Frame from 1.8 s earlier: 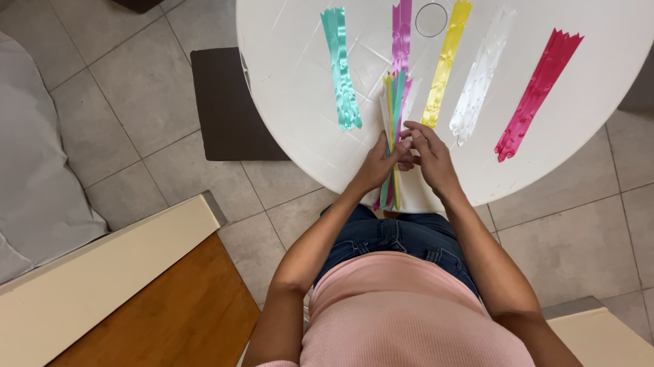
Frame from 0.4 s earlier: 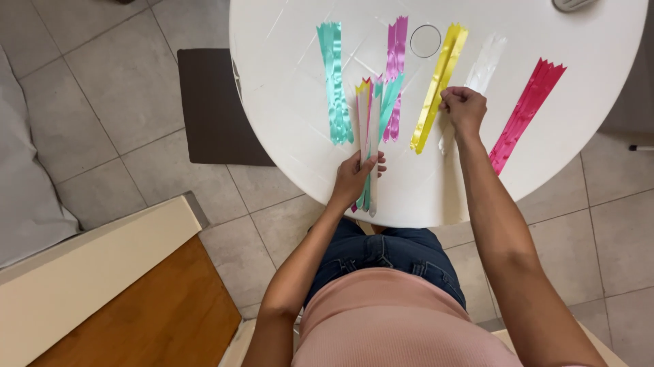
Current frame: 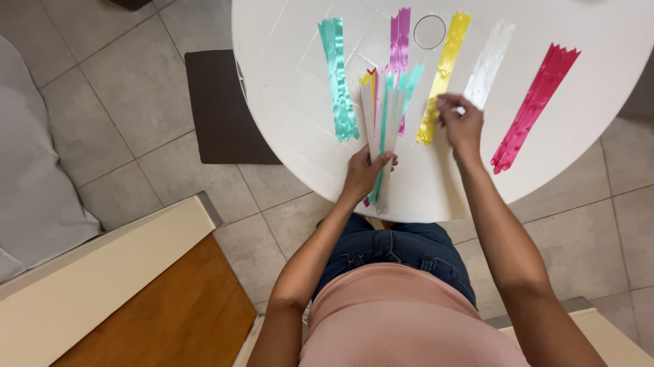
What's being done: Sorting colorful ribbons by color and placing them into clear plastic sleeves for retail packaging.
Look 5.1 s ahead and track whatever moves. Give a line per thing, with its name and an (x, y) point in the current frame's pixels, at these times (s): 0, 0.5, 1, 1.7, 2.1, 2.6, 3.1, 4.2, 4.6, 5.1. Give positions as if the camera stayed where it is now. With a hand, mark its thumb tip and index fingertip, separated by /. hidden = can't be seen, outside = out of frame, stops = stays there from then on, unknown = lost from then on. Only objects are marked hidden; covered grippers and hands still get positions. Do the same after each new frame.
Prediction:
bundle of mixed-color ribbons: (377, 138) (389, 143) (387, 143) (383, 139) (385, 147) (371, 143) (348, 157) (331, 158) (309, 163) (317, 157)
white ribbon: (392, 138) (449, 120) hidden hidden hidden hidden hidden hidden hidden hidden
white ribbon: hidden (399, 152) (395, 154) (440, 128) (481, 92) hidden hidden hidden hidden hidden
teal ribbon: hidden hidden hidden hidden hidden (390, 130) (397, 73) (399, 73) (339, 71) (388, 72)
teal ribbon: hidden hidden hidden hidden hidden hidden (355, 157) (339, 157) (317, 161) (324, 156)
left hand: (393, 149)/(390, 150) (408, 158)/(401, 153) (397, 155)/(399, 154) (402, 161)/(396, 152) (403, 165)/(399, 157) (387, 156)/(387, 158) (359, 163)/(367, 163) (343, 163)/(351, 162) (321, 166)/(330, 164) (328, 161)/(336, 160)
right hand: (439, 101)/(442, 95) (457, 117)/(456, 117) (459, 103)/(466, 94) (437, 140)/(440, 136) (469, 103)/(479, 102) (385, 147)/(391, 140) (397, 78)/(400, 79) (394, 89)/(404, 93) (335, 90)/(343, 91) (384, 86)/(396, 81)

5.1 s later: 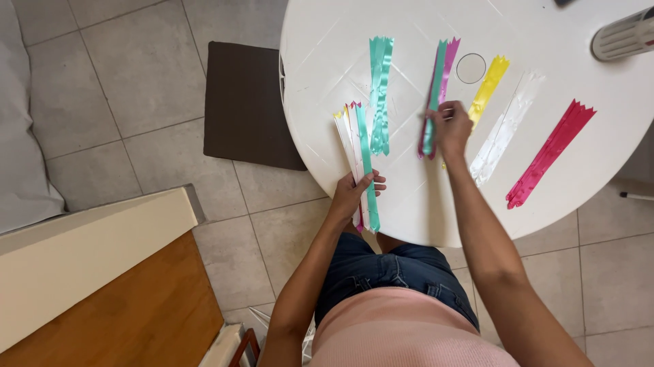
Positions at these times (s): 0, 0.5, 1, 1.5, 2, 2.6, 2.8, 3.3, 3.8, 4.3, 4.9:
bundle of mixed-color ribbons: (361, 167) (363, 162) (366, 163) (347, 168) (381, 159) (350, 168) (364, 164) (424, 169) (434, 164) (462, 169) (448, 178)
teal ribbon: (368, 167) (371, 162) (393, 153) (385, 98) hidden hidden hidden hidden hidden hidden hidden
teal ribbon: hidden hidden hidden (361, 170) (397, 161) (382, 97) hidden hidden hidden hidden hidden
white ribbon: hidden hidden hidden hidden hidden hidden hidden (440, 171) (509, 131) hidden hidden
yellow ribbon: hidden hidden hidden hidden hidden hidden hidden hidden hidden (467, 166) (454, 179)
left hand: (373, 172)/(378, 173) (372, 171)/(379, 168) (380, 173)/(376, 178) (362, 175)/(364, 170) (400, 166)/(397, 168) (362, 175)/(367, 171) (379, 172)/(380, 167) (440, 181)/(438, 181) (433, 171)/(442, 173) (464, 184)/(458, 176) (446, 177)/(449, 187)
right hand: (428, 111)/(440, 108) (392, 128)/(397, 126) (386, 155)/(392, 155) (379, 108)/(392, 102) (389, 170)/(396, 161) (385, 101)/(386, 94) (397, 120)/(399, 111) (436, 171)/(439, 168) (509, 133)/(517, 136) (453, 173)/(457, 167) (452, 179)/(454, 172)

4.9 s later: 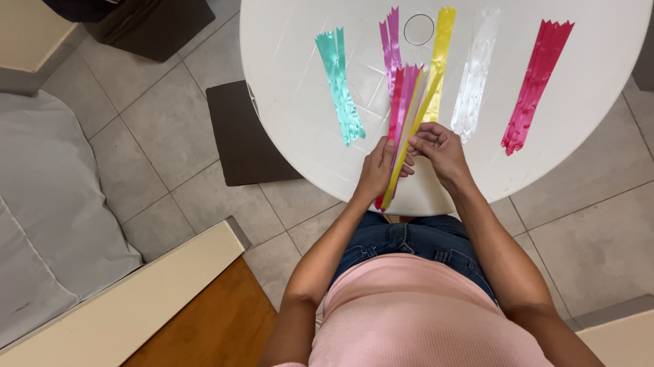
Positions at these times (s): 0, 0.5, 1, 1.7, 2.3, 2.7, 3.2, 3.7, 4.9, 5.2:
bundle of mixed-color ribbons: (396, 138) (382, 143) (372, 147) (395, 137) (387, 138) (388, 137) (383, 141) (375, 143) (361, 144) (357, 146)
yellow ribbon: (408, 138) (426, 110) (435, 67) hidden hidden hidden hidden hidden hidden hidden
white ribbon: hidden hidden (375, 147) (444, 99) hidden hidden hidden hidden hidden hidden
yellow ribbon: hidden (380, 141) (370, 148) (398, 137) (391, 138) (398, 135) (389, 140) (427, 78) hidden hidden
purple ribbon: hidden hidden hidden hidden hidden hidden hidden (377, 142) (394, 78) (386, 76)
left hand: (390, 138)/(404, 146) (386, 140)/(395, 151) (372, 154)/(385, 154) (398, 146)/(402, 144) (394, 145)/(398, 143) (394, 143)/(397, 144) (388, 149)/(388, 149) (382, 149)/(383, 150) (367, 152)/(372, 153) (366, 150)/(371, 157)
right hand: (410, 138)/(412, 131) (428, 103)/(431, 100) (433, 57)/(447, 60) (453, 104)/(447, 106) (455, 105)/(452, 99) (395, 148)/(401, 141) (416, 83)/(414, 88) (431, 72)/(434, 74) (388, 57)/(392, 60) (387, 62)/(393, 56)

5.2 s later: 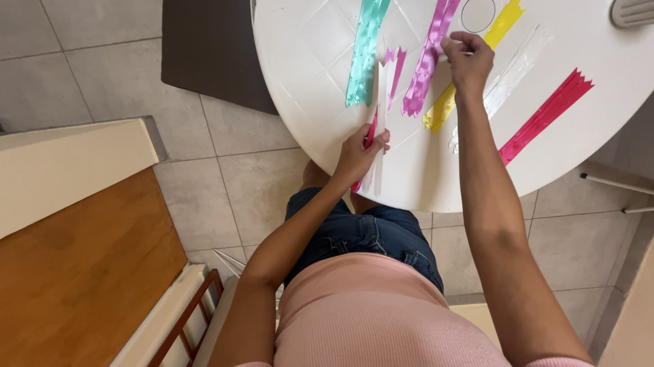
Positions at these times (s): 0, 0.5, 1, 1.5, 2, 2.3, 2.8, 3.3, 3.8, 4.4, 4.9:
bundle of mixed-color ribbons: (377, 122) (384, 117) (385, 126) (403, 126) (403, 128) (396, 131) (402, 127) (383, 127) (381, 122) (400, 130) (410, 130)
white ribbon: hidden (388, 123) (503, 90) hidden hidden hidden hidden hidden hidden hidden hidden
white ribbon: hidden hidden hidden (406, 130) (421, 130) (505, 90) hidden hidden hidden hidden hidden
purple ribbon: hidden hidden hidden hidden hidden hidden (408, 128) (433, 71) hidden hidden hidden
white ribbon: hidden hidden hidden hidden hidden hidden hidden (389, 125) (389, 121) (459, 109) (500, 94)
red ribbon: hidden hidden hidden (397, 129) (397, 129) (390, 131) (395, 129) (381, 129) (379, 124) (406, 131) (420, 135)
left hand: (388, 133)/(384, 140) (388, 135)/(383, 134) (392, 140)/(391, 139) (404, 140)/(406, 139) (400, 144)/(397, 144) (398, 141)/(398, 143) (407, 137)/(405, 141) (388, 140)/(389, 143) (387, 139)/(384, 135) (401, 140)/(402, 140) (415, 146)/(411, 143)
right hand: (442, 38)/(450, 35) (388, 131)/(395, 126) (509, 86)/(513, 85) (412, 134)/(416, 128) (419, 128)/(423, 131) (504, 87)/(506, 87) (450, 120)/(453, 116) (426, 72)/(431, 78) (413, 95)/(411, 104) (451, 116)/(450, 118) (499, 93)/(496, 105)

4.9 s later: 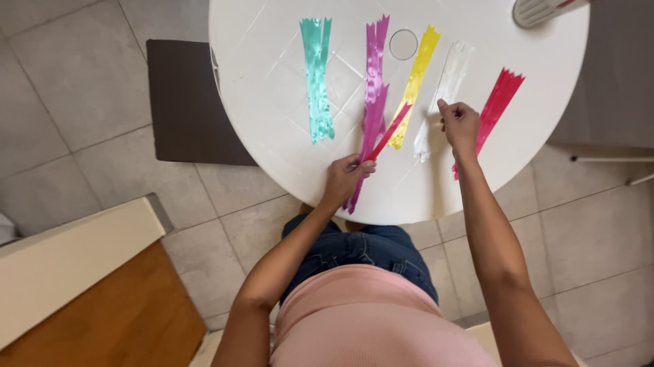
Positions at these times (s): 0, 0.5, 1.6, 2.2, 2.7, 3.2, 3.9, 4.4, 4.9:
bundle of mixed-color ribbons: (367, 149) (399, 160) (369, 158) (343, 161) (358, 158) (357, 159) (371, 158) (347, 160) (354, 156)
red ribbon: (377, 151) (432, 150) hidden hidden hidden hidden hidden hidden hidden
purple ribbon: hidden hidden (386, 130) (378, 80) hidden hidden hidden hidden hidden
white ribbon: hidden hidden (373, 157) (346, 159) (364, 154) (446, 98) hidden hidden hidden
purple ribbon: hidden hidden hidden hidden hidden hidden (375, 155) (380, 76) hidden
left hand: (374, 162)/(372, 160) (405, 175)/(403, 172) (375, 167)/(375, 168) (350, 164)/(353, 164) (367, 163)/(365, 162) (368, 164)/(368, 162) (377, 160)/(383, 163) (355, 159)/(365, 163) (360, 156)/(369, 162)
right hand: (440, 101)/(441, 112) (436, 153)/(432, 151) (387, 132)/(387, 135) (378, 79)/(388, 84) (377, 148)/(367, 157) (451, 96)/(452, 97) (375, 156)/(378, 153) (381, 67)/(384, 70) (366, 128)/(363, 136)

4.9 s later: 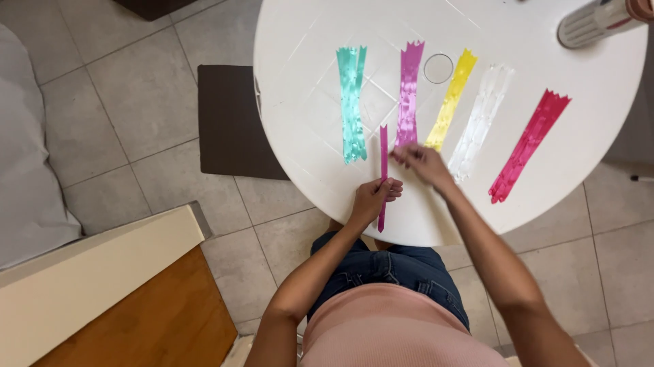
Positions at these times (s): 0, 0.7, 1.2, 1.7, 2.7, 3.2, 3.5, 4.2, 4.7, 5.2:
bunch of white ribbons: (480, 120) (480, 120) (485, 119) (479, 122) (397, 210) (381, 204) (376, 210) (378, 218) (395, 207) (386, 192)
purple ribbon: (384, 178) (404, 93) hidden hidden hidden hidden hidden hidden hidden hidden
left hand: (390, 179)/(400, 185) (385, 190)/(392, 194) (368, 183)/(374, 184) (382, 190)/(387, 189) (377, 207)/(386, 195) (372, 208)/(377, 192) (368, 211)/(375, 198) (370, 213)/(375, 206) (389, 208)/(395, 224) (372, 178)/(379, 194)
right hand: (397, 152)/(394, 159) (403, 83)/(407, 85) (476, 121)/(498, 131) (466, 129)/(484, 129) (397, 221)/(392, 211) (395, 213)/(394, 200) (382, 216)/(386, 202) (386, 228)/(394, 204) (393, 205)/(392, 192) (395, 206)/(404, 198)

